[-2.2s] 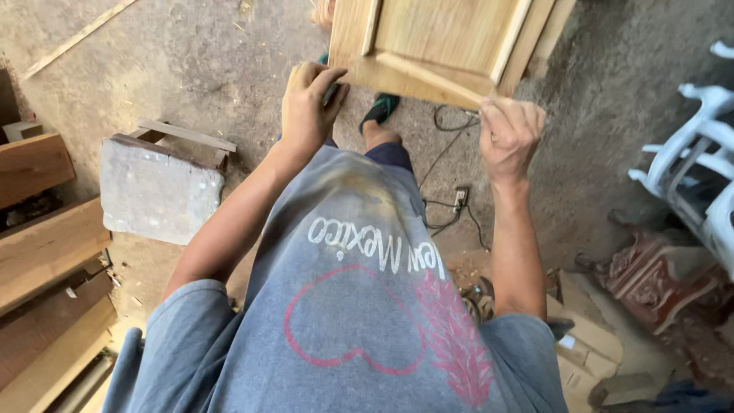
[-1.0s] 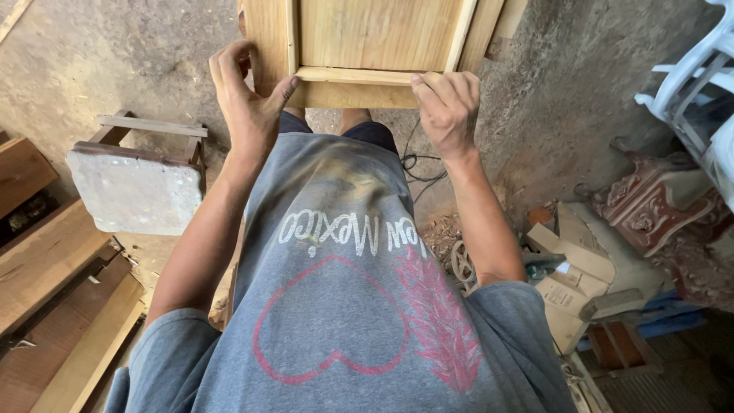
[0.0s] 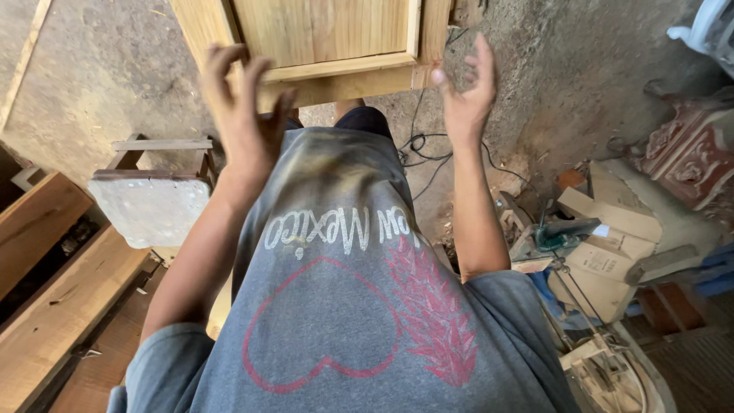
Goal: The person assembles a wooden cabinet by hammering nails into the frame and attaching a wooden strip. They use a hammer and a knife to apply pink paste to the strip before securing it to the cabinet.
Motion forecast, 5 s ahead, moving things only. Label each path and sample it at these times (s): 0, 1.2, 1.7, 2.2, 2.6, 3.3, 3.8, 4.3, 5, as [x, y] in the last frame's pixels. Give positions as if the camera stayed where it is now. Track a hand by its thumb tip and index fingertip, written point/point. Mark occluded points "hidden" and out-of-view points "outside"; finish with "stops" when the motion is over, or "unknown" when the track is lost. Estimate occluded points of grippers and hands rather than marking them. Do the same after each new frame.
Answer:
thin wooden trim strip: [338, 67] [323, 68] [326, 64] [329, 69] [339, 69] [339, 69] [339, 69] [339, 69] hidden
left hand: [291, 92]/[266, 66] [383, 68]/[388, 34] [270, 113]/[263, 115] [283, 76]/[267, 75] [281, 88]/[287, 101] [345, 38]/outside [343, 31]/outside [349, 165]/[355, 130] [346, 275]/[347, 262]
right hand: [434, 67]/[479, 32] [410, 63]/[437, 30] [423, 90]/[477, 54] [367, 92]/[368, 72] [370, 115]/[400, 80] [385, 60]/[439, 44] [385, 55]/[430, 49] [409, 192]/[436, 197] [312, 330]/[306, 325]

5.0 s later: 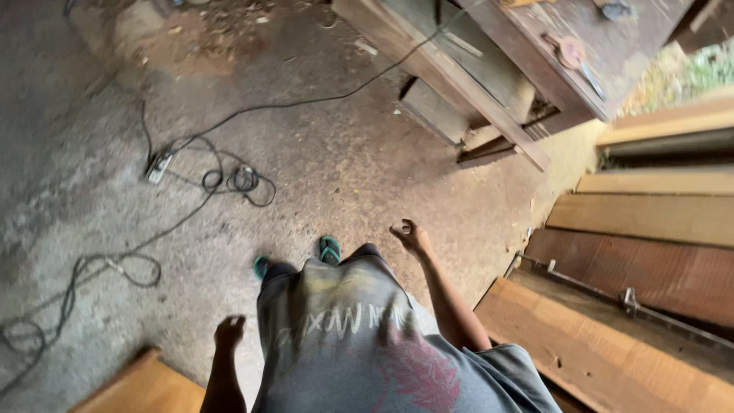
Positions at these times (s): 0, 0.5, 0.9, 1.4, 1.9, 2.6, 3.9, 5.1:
claw hammer with wooden handle: hidden hidden outside outside outside [492, 45] [569, 170] [563, 189]
left hand: [255, 301]/[250, 301] [328, 125]/[320, 126] [339, 10]/[331, 15] outside outside [429, 67]/[433, 74] [609, 38]/[609, 34] [642, 11]/[638, 16]
right hand: [386, 225]/[403, 215] [455, 169]/[460, 173] [447, 107]/[453, 118] [400, 59]/[411, 71] [370, 68]/[381, 75] [462, 47]/[452, 53] [546, 172]/[540, 181] [544, 189]/[534, 197]

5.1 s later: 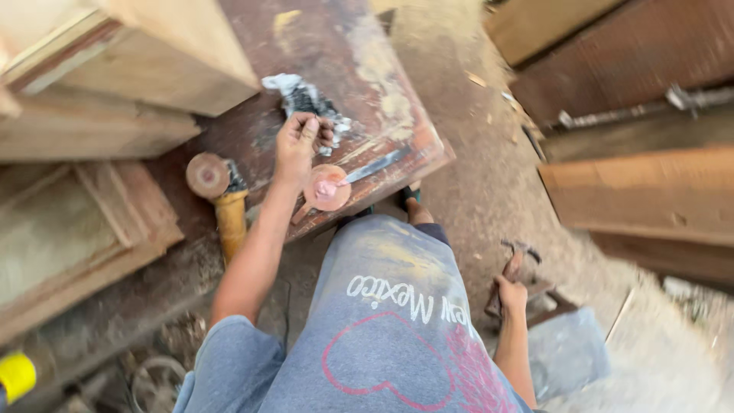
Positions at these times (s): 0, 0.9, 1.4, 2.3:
claw hammer with wooden handle: [510, 273] outside outside outside
small nails: [318, 122] outside outside hidden
left hand: [313, 122]/[318, 123] outside outside outside
right hand: [496, 272]/[498, 279] outside outside outside

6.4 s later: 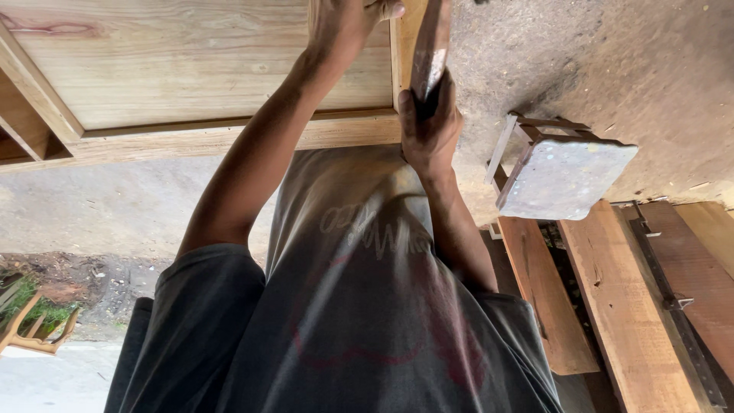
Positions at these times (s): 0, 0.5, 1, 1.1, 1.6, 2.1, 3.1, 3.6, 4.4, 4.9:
claw hammer with wooden handle: [431, 48] [443, 47] [434, 52] [444, 52] [440, 57] [435, 53] [472, 45] [466, 27] [439, 34] [457, 51]
right hand: [409, 90]/[439, 63] [417, 96]/[459, 61] [412, 91]/[430, 75] [414, 96]/[431, 82] [414, 93]/[431, 78] [409, 94]/[431, 76] [439, 88]/[458, 72] [437, 76]/[450, 70] [414, 87]/[431, 65] [415, 91]/[428, 81]

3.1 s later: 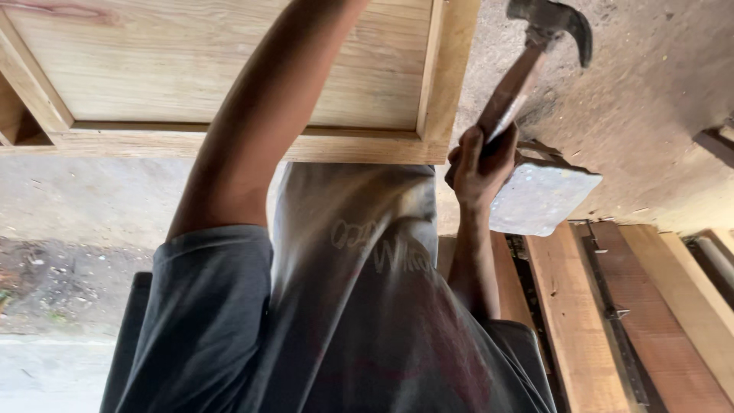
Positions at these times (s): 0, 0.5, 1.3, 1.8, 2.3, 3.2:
claw hammer with wooden handle: [510, 92] [510, 77] [482, 78] [493, 94] [462, 77] [469, 84]
right hand: [475, 127]/[491, 112] [479, 118]/[486, 111] [455, 125]/[467, 104] [450, 126]/[459, 115] [441, 118]/[451, 111] [450, 131]/[467, 122]

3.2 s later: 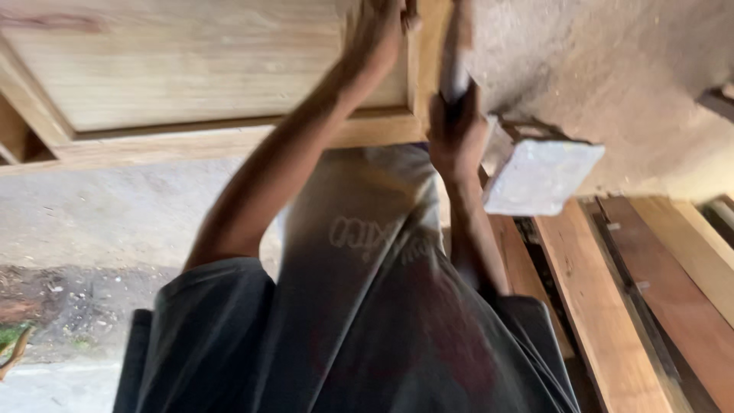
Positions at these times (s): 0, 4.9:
claw hammer with wooden handle: [456, 55] [445, 164]
right hand: [443, 104]/[459, 93] [417, 189]/[437, 179]

